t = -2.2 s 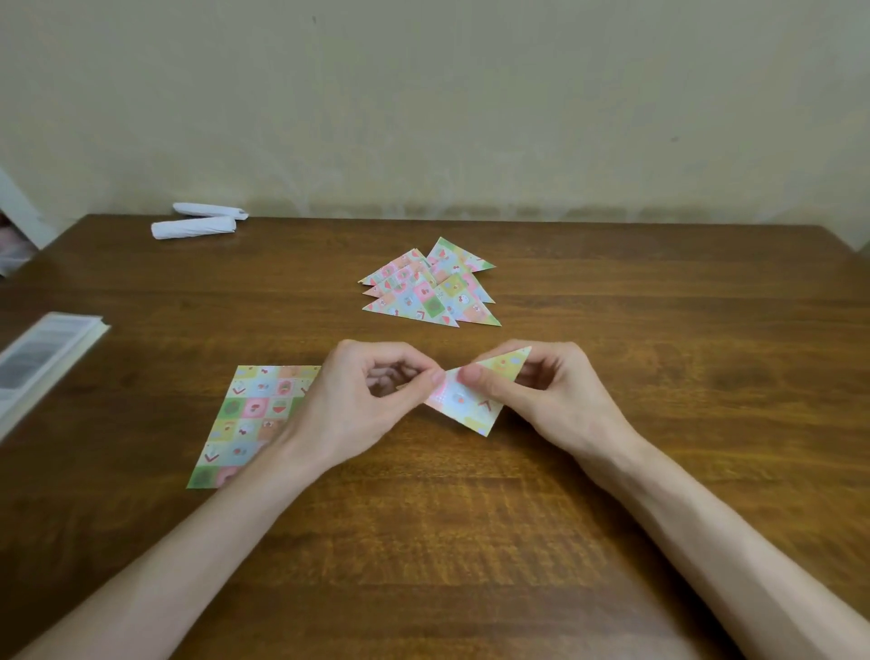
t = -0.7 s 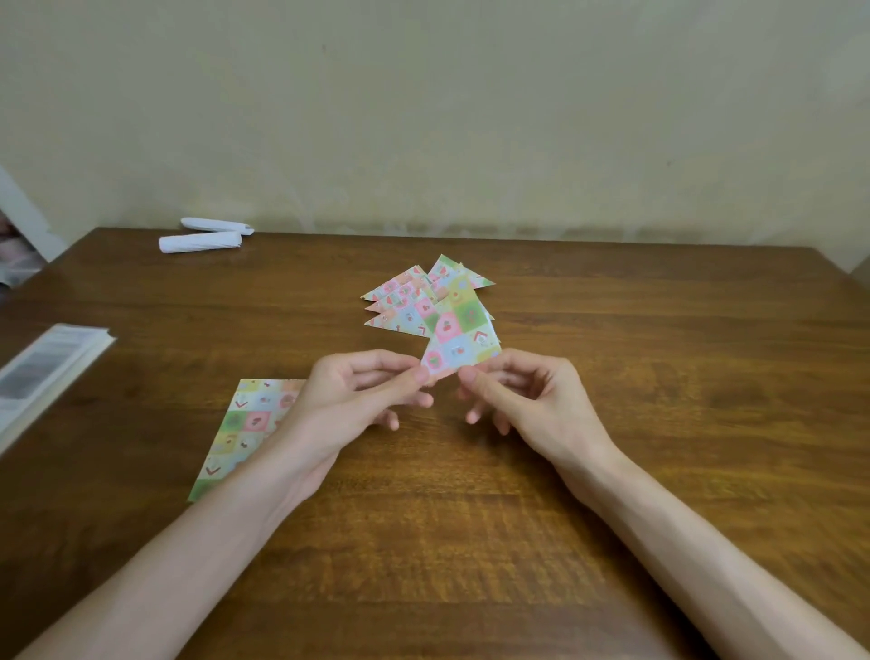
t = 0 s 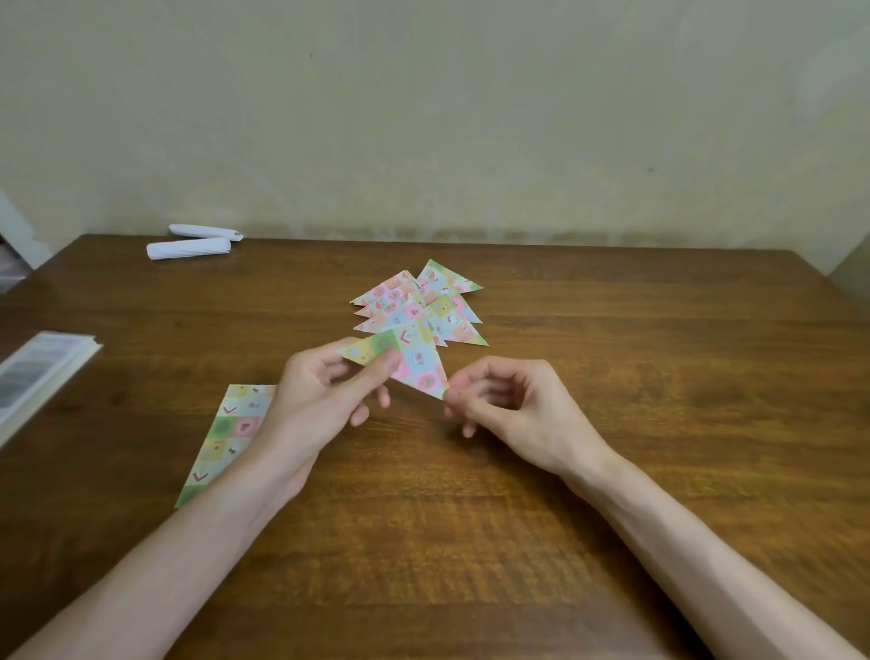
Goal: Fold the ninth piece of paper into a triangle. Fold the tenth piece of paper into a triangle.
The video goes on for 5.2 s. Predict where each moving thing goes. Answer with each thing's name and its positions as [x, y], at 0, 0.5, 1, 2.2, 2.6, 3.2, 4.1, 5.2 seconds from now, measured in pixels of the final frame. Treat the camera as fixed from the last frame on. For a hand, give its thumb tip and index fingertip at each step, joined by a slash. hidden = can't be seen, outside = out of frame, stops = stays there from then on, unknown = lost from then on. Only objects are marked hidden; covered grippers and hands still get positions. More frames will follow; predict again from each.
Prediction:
pastel patterned paper triangle: [406, 355] [437, 332] stops
pastel patterned paper sheet with white back: [245, 440] [245, 440] [245, 440] [395, 365] [447, 419] [458, 420] stops
left hand: [397, 354]/[398, 352] [354, 343]/[359, 327] [301, 327]/[316, 298] [369, 369]/[376, 349] [406, 429]/[418, 414] [420, 453]/[427, 433] [436, 442]/[418, 450] [434, 433]/[451, 425]
right hand: [453, 396]/[455, 400] [489, 353]/[488, 353] [448, 348]/[445, 343] [431, 367]/[428, 322] [480, 423]/[470, 414] [456, 465]/[461, 463] [471, 416]/[475, 421] [469, 408]/[468, 412]

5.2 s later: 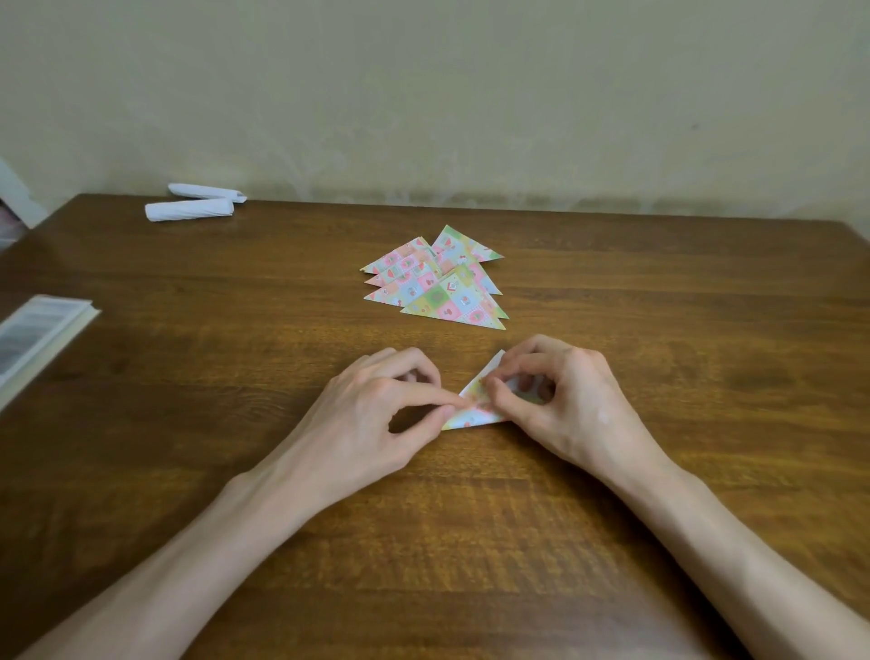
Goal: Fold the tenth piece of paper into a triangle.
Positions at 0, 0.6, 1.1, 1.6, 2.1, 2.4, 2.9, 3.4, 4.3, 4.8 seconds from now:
right hand: [489, 386]/[487, 390] [496, 392]/[488, 388] [493, 395]/[486, 387] [493, 395]/[486, 386] [494, 397]/[488, 388] [492, 401]/[488, 386] [495, 398]/[491, 389] [497, 394]/[492, 387] [491, 392]/[489, 397] [461, 423]/[497, 394]

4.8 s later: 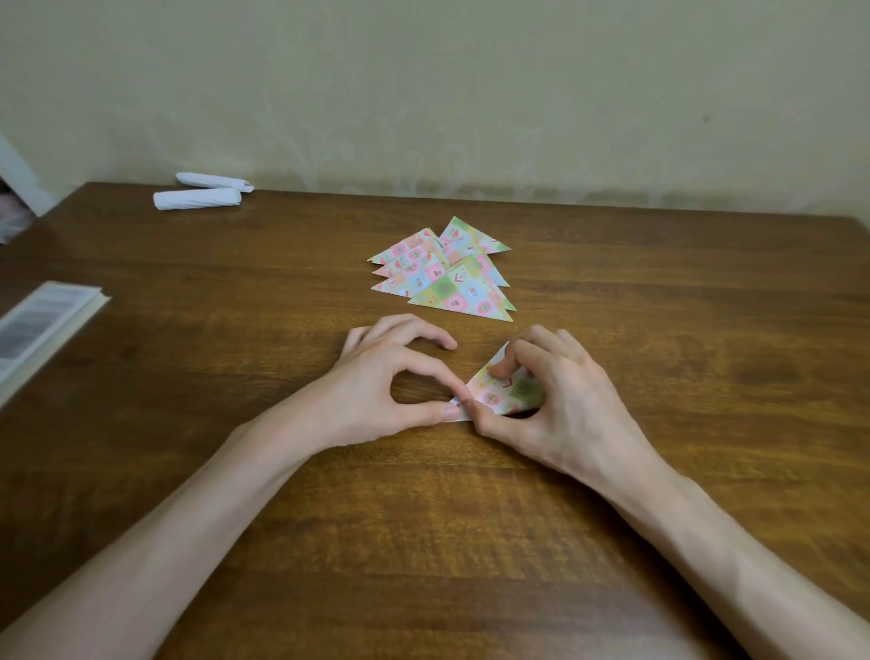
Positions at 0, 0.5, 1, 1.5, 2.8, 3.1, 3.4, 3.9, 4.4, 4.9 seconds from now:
left hand: [462, 412]/[471, 397] [460, 412]/[469, 397] [467, 410]/[473, 396] [452, 417]/[471, 397] [440, 416]/[472, 402] [439, 418]/[472, 401] [437, 419]/[472, 401] [462, 406]/[470, 398] [468, 403]/[487, 388] [465, 401]/[484, 386]
right hand: [469, 413]/[504, 385] [470, 410]/[503, 382] [469, 413]/[503, 381] [470, 409]/[503, 380] [445, 416]/[501, 377] [449, 420]/[492, 346] [463, 417]/[493, 310] [481, 421]/[491, 319] [488, 415]/[496, 317] [502, 408]/[510, 332]

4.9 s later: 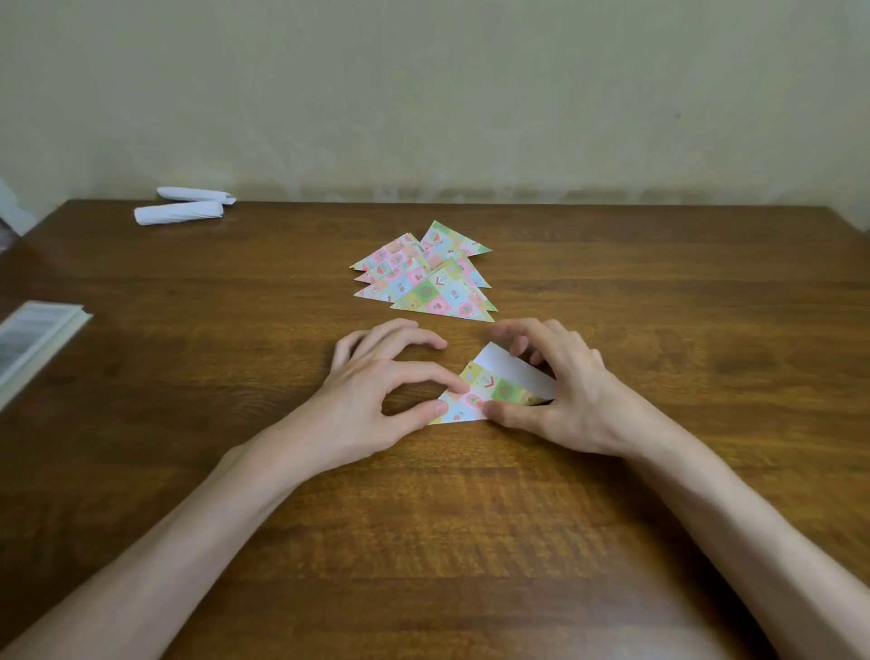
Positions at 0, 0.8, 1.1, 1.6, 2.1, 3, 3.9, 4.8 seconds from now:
pastel patterned paper sheet with white back: [495, 388] [497, 388] [496, 388] [495, 388] [494, 388] [491, 387] [484, 383] [491, 410]
left hand: [447, 403]/[466, 387] [443, 401]/[481, 401] [445, 402]/[483, 403] [444, 404]/[484, 403] [437, 416]/[459, 394] [459, 412]/[460, 393] [444, 420]/[458, 393] [418, 391]/[454, 398]
right hand: [485, 408]/[490, 333] [508, 411]/[497, 334] [526, 408]/[503, 332] [547, 406]/[507, 331] [524, 402]/[500, 335] [464, 407]/[481, 340] [453, 410]/[474, 328] [562, 374]/[510, 344]

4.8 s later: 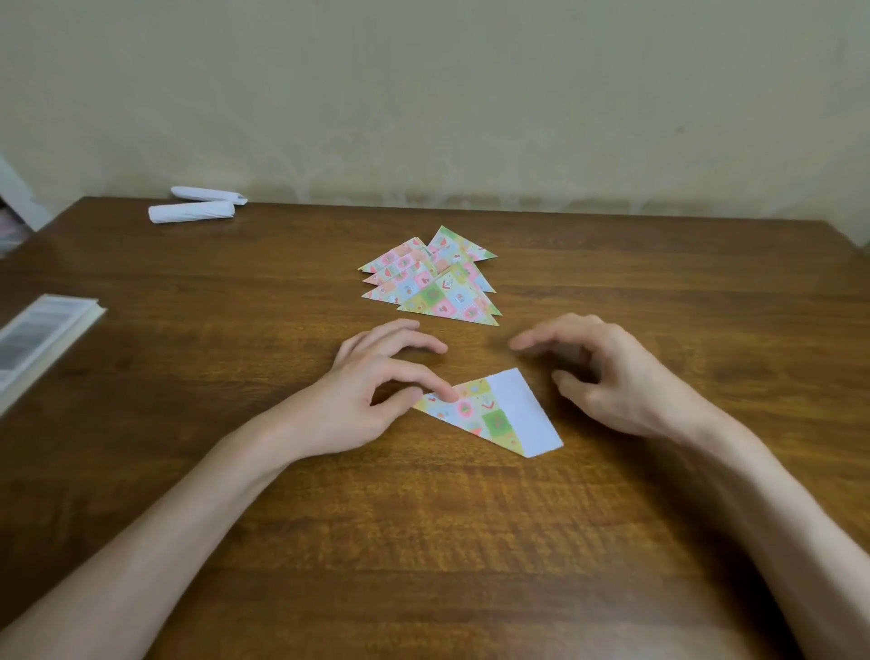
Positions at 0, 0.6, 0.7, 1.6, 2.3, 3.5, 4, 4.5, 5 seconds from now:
pastel patterned paper sheet with white back: [495, 411] [463, 397] [459, 395] stops
left hand: [424, 390]/[459, 398] [443, 398]/[446, 385] [441, 393]/[441, 381] [452, 435]/[456, 389] [442, 420]/[445, 414] [458, 430]/[448, 397] [452, 426]/[452, 389] [446, 421]/[453, 386] [455, 430]/[450, 414]
right hand: [564, 378]/[514, 347] [480, 436]/[475, 373] [475, 431]/[468, 371] [477, 401]/[478, 389] [474, 425]/[471, 424] [465, 416]/[465, 393] stops

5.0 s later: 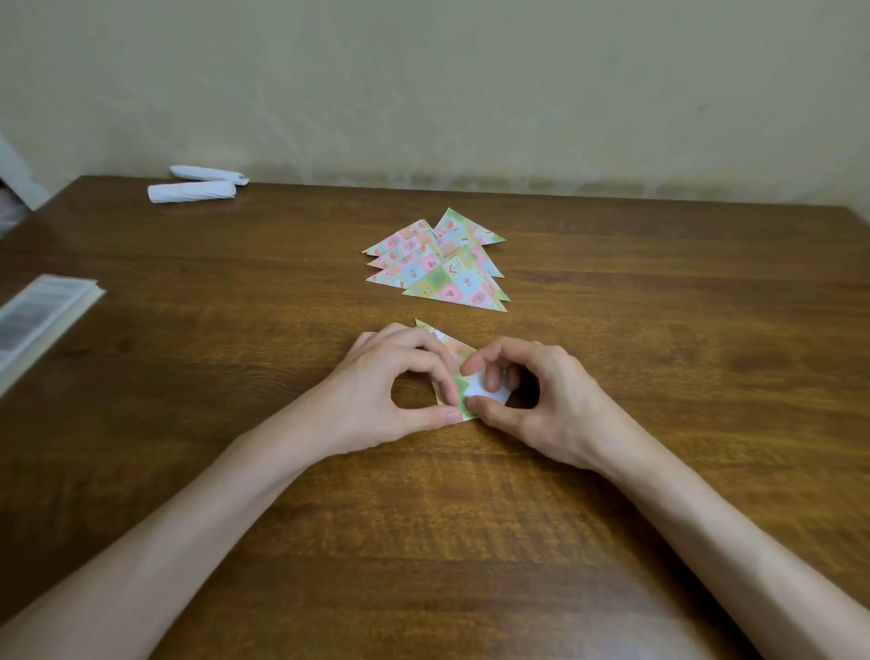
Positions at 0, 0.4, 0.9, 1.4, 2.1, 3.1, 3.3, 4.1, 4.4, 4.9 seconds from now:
right hand: [470, 405]/[469, 380] [471, 408]/[468, 380] [461, 414]/[461, 379] [454, 417]/[460, 372] [468, 412]/[466, 362] [473, 410]/[467, 355] [461, 415]/[460, 357] [454, 408]/[459, 354] [468, 410]/[462, 356] [486, 407]/[466, 356]

